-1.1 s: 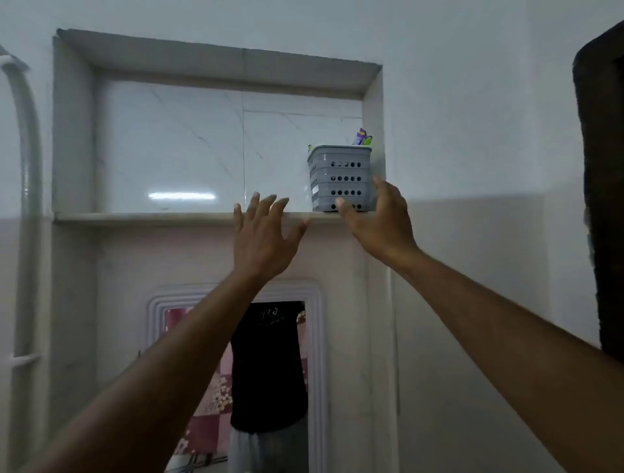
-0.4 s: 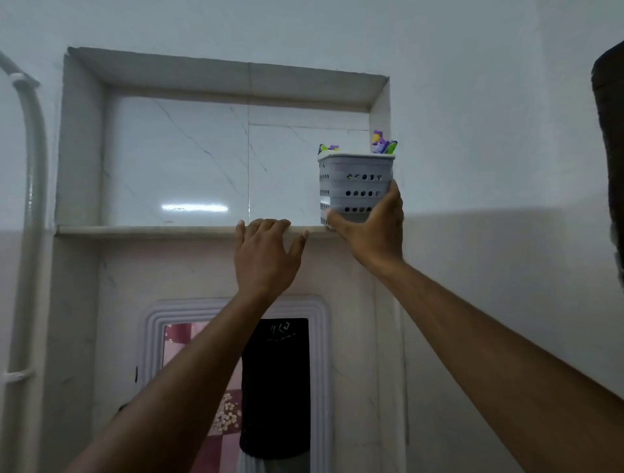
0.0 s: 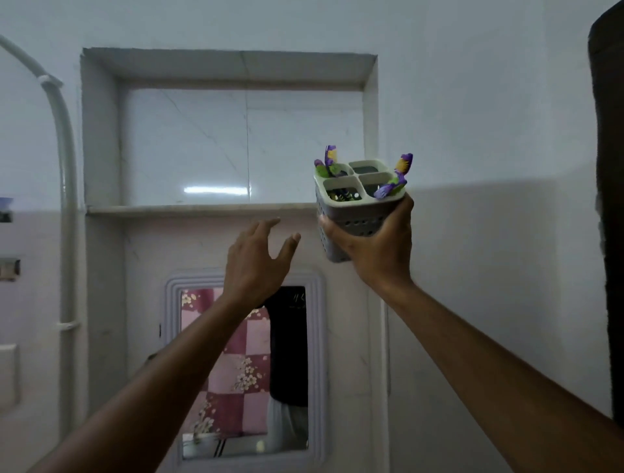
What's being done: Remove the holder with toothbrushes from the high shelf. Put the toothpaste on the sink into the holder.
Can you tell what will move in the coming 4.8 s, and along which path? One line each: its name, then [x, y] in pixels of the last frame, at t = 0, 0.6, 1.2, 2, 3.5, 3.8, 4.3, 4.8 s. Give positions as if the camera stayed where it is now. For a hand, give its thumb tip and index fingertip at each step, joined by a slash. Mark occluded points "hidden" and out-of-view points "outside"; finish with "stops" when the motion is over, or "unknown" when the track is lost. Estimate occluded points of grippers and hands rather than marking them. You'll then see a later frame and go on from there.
gray perforated toothbrush holder: [358, 208] [345, 441] outside outside outside outside outside outside
left hand: [298, 235]/[278, 220] [277, 443]/[260, 424] outside outside outside outside outside outside
right hand: [323, 218]/[385, 190] [314, 457]/[362, 413] outside outside outside outside outside outside

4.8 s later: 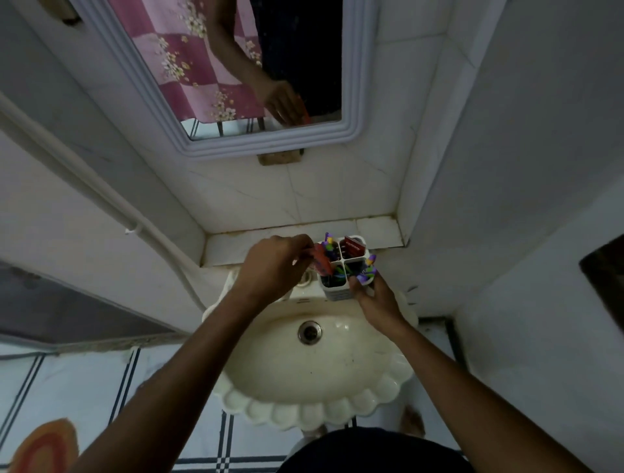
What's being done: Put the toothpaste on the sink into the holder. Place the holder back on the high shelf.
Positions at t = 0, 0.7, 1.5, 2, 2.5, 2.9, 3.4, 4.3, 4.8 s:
gray perforated toothbrush holder: [343, 267] [348, 269] [343, 267] [351, 277] [492, 205] hidden hidden hidden hidden
red toothpaste tube with white cap: [353, 247] [352, 247] [352, 249] [360, 241] [540, 82] hidden hidden hidden hidden
red toothpaste tube with red cap: [321, 259] [337, 273] [331, 273] [336, 258] [490, 109] hidden hidden hidden hidden
left hand: [311, 255]/[311, 249] [329, 267]/[327, 259] [292, 262]/[284, 247] [299, 262]/[289, 241] [324, 182]/[289, 135] unknown
right hand: [350, 278]/[354, 267] [349, 277]/[354, 265] [315, 290]/[370, 265] [326, 288]/[385, 253] [436, 209]/[590, 111] unknown

